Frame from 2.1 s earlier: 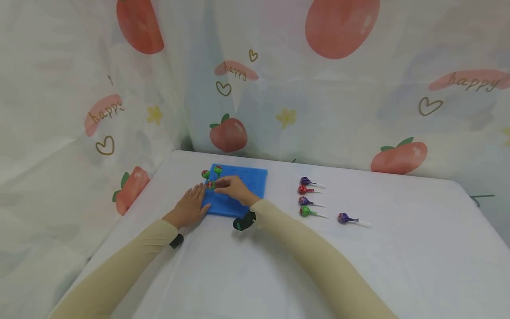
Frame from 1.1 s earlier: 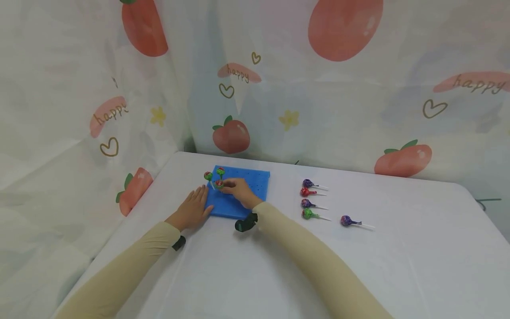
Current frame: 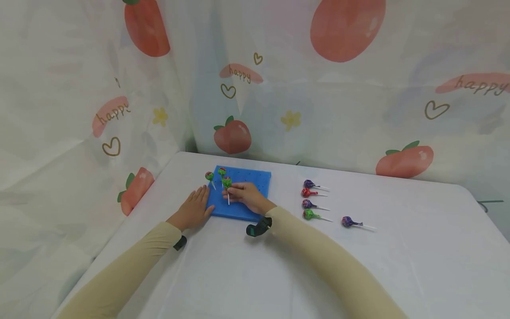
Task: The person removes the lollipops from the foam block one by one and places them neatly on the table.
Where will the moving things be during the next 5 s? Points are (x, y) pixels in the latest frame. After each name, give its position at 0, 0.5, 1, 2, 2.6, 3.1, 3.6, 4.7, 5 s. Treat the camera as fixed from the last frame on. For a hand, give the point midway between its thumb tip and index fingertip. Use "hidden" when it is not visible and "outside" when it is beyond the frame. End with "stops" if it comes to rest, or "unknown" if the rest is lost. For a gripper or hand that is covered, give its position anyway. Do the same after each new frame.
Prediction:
green lollipop: (227, 185) (236, 192) (254, 193) (304, 188) (336, 196) (345, 204) (348, 209) (351, 211) (353, 211)
right hand: (237, 188) (246, 195) (266, 198) (318, 191) (352, 195) (361, 202) (364, 207) (373, 212) (375, 212)

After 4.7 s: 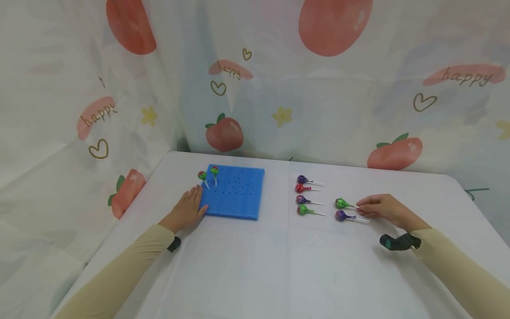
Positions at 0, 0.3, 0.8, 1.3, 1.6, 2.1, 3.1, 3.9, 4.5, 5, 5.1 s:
right hand: (365, 206) (367, 205) (364, 206) (362, 201) (358, 197) (360, 196) (371, 207) (367, 206) (371, 198) (337, 180) (327, 176)

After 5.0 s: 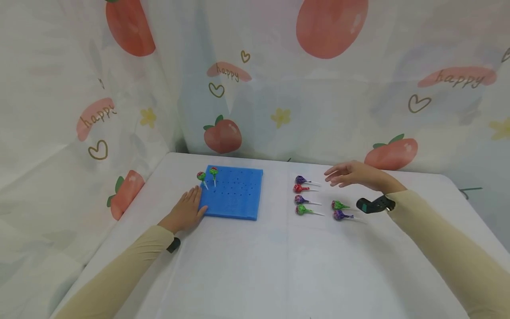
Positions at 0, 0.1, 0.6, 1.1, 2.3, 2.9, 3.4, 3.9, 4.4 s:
green lollipop: (214, 173) (214, 173) (214, 173) (214, 173) (214, 173) (214, 174) (217, 172) (223, 167) (225, 173)
right hand: (335, 180) (325, 176) (276, 166) (250, 167) (225, 177) (223, 180) (224, 179) (230, 174) (233, 181)

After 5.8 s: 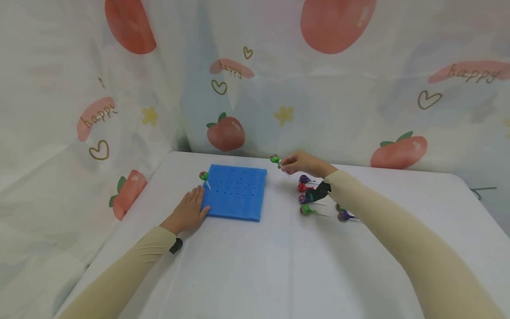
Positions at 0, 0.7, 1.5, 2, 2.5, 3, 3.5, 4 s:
green lollipop: (276, 159) (296, 162) (330, 179) (344, 186) (343, 193) stops
right hand: (289, 168) (311, 171) (345, 183) (359, 189) (359, 197) (358, 199) (364, 198) (371, 196)

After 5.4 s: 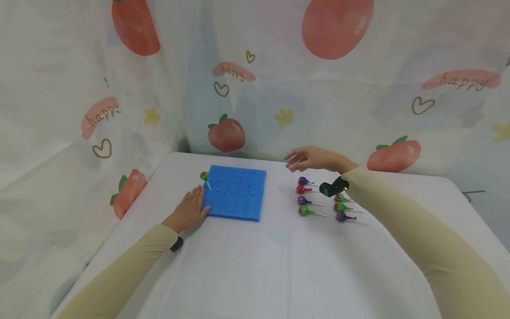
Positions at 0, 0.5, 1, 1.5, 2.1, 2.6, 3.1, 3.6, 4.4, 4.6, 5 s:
green lollipop: (205, 177) (205, 177) (205, 177) (205, 177) (206, 178) (211, 176) (214, 173) (227, 172) (249, 172) (255, 170) (270, 165)
right hand: (296, 165) (255, 166) (232, 174) (222, 177) (216, 183) (219, 181) (223, 178) (235, 176) (258, 178) (264, 177) (280, 173)

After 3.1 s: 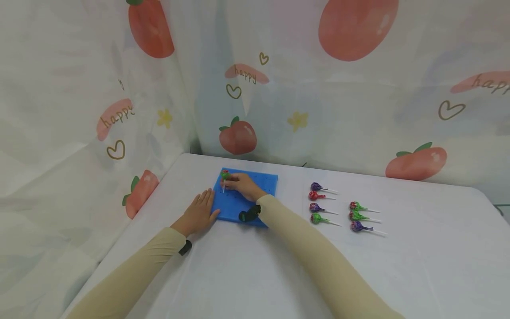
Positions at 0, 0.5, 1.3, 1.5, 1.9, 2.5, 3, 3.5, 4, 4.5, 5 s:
green lollipop: (225, 176) (237, 175) (260, 176) (266, 174) (281, 170) (316, 166) (338, 175) (347, 188) (354, 194) stops
right hand: (233, 181) (245, 180) (269, 182) (276, 181) (292, 178) (329, 173) (352, 178) (364, 186) (372, 191) (375, 194) (382, 194)

